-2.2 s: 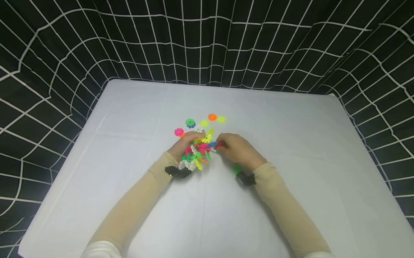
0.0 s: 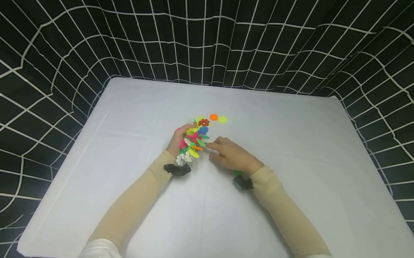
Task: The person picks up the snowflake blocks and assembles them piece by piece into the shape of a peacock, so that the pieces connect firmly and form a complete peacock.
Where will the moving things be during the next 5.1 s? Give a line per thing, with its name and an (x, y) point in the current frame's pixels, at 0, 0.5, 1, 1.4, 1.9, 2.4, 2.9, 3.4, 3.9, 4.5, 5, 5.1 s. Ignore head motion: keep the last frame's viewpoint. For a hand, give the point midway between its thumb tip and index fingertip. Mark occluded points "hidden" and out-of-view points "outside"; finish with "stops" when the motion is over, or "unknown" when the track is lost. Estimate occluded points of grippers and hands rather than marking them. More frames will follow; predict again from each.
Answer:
multicolored snowflake block assembly: (194, 141) (195, 143) (195, 143) (195, 143) (196, 144) (198, 147) stops
red snowflake block: (204, 123) (206, 125) (207, 125) (206, 126) (208, 127) (210, 129) stops
white snowflake block: hidden hidden hidden (206, 166) (222, 142) (221, 131) (217, 135) (217, 138) (216, 139) (216, 136) stops
left hand: (202, 125) (206, 126) (207, 127) (206, 127) (206, 128) (207, 130) stops
right hand: (210, 152) (208, 166) (203, 169) (208, 168) (224, 145) (226, 134) (222, 139) (221, 144) (223, 144) (222, 141) stops

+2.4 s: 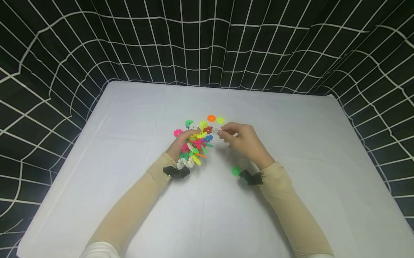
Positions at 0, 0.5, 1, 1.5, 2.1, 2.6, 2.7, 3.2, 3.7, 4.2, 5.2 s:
white snowflake block: (218, 132) (214, 136) (214, 139) (213, 139) (212, 137) (212, 136) (212, 136) (212, 139) (212, 140) hidden hidden
left hand: (205, 131) (207, 133) (206, 133) (206, 133) (206, 132) (205, 132) (205, 131) (207, 133) (208, 138) (202, 126) (196, 123)
right hand: (223, 134) (219, 139) (218, 145) (220, 145) (218, 141) (219, 141) (219, 141) (218, 145) (218, 145) (224, 139) (247, 152)

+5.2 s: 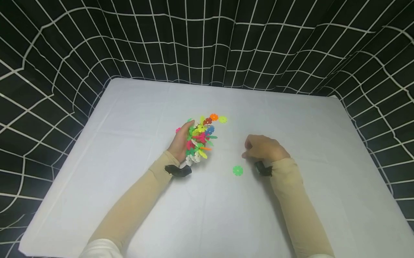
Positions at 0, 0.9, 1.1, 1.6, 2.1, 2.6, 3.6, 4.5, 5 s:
multicolored snowflake block assembly: (200, 141) (218, 158) (218, 158) (218, 158) (216, 156) (216, 154) (214, 154) (212, 155) (219, 157)
red snowflake block: (208, 122) (232, 141) (233, 142) (233, 142) (230, 141) (229, 138) (225, 138) (227, 142) (232, 140)
white snowflake block: hidden (229, 128) (226, 130) (226, 132) (221, 134) (219, 134) (216, 136) (216, 137) (220, 138)
left hand: (199, 121) (223, 139) (225, 139) (225, 138) (225, 138) (219, 136) stops
right hand: (249, 152) (234, 127) (231, 129) (232, 131) (231, 132) (230, 129) (224, 130) stops

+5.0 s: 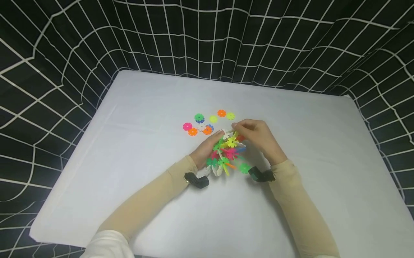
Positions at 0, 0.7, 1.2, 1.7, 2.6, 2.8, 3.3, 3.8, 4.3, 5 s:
green snowflake block: (245, 168) (245, 168) (245, 168) (245, 168) (251, 152) (254, 138) (236, 121) (234, 129) stops
right hand: (236, 128) (231, 130) (244, 155) (253, 165) (255, 155) (255, 139) (239, 121) (239, 129) stops

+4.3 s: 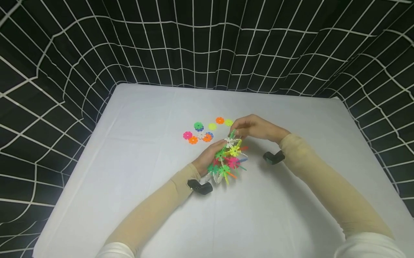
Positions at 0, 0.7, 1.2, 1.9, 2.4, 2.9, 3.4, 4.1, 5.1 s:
multicolored snowflake block assembly: (228, 161) (228, 161) (228, 161) (227, 162) (227, 150) (231, 150) (236, 149) (279, 140) (278, 140)
red snowflake block: (244, 148) (244, 148) (243, 148) (241, 149) (238, 136) hidden hidden hidden hidden
white snowflake block: (230, 143) (229, 143) (230, 143) (229, 144) (223, 135) (223, 133) (227, 132) (270, 126) (267, 127)
green snowflake block: (232, 135) (233, 134) (231, 136) (229, 139) (223, 128) (224, 127) (228, 125) (270, 120) (265, 122)
left hand: (235, 142) (235, 141) (234, 141) (234, 142) (224, 134) (225, 132) (226, 134) (233, 140) (234, 143)
right hand: (236, 134) (237, 134) (237, 135) (234, 138) (241, 127) (239, 138) (245, 136) (287, 128) (289, 127)

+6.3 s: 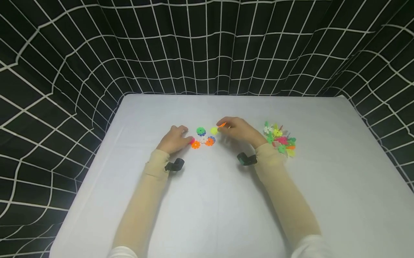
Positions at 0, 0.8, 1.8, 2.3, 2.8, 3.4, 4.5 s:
pink snowflake block: (191, 140) (189, 140) (204, 124) (205, 127) (205, 128) (204, 126) (202, 123)
orange snowflake block: (210, 142) (209, 143) (212, 122) (213, 123) (213, 126) (211, 123) (205, 116)
blue snowflake block: (212, 139) (212, 139) (212, 139) (212, 139) (212, 139) (211, 144) (208, 126)
left hand: (193, 134) (194, 141) (208, 127) (209, 129) (210, 129) (207, 127) (205, 125)
right hand: (223, 128) (213, 143) (216, 123) (217, 124) (216, 129) (214, 145) (214, 131)

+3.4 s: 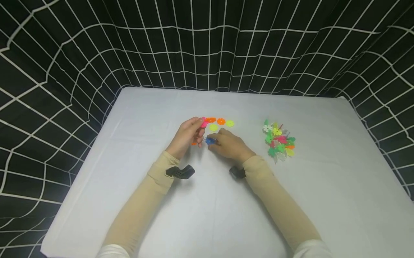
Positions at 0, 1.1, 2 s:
orange snowflake block: (211, 120) (206, 113) (203, 111)
blue snowflake block: (210, 141) (209, 123) (207, 122)
right hand: (213, 143) (214, 128) (211, 146)

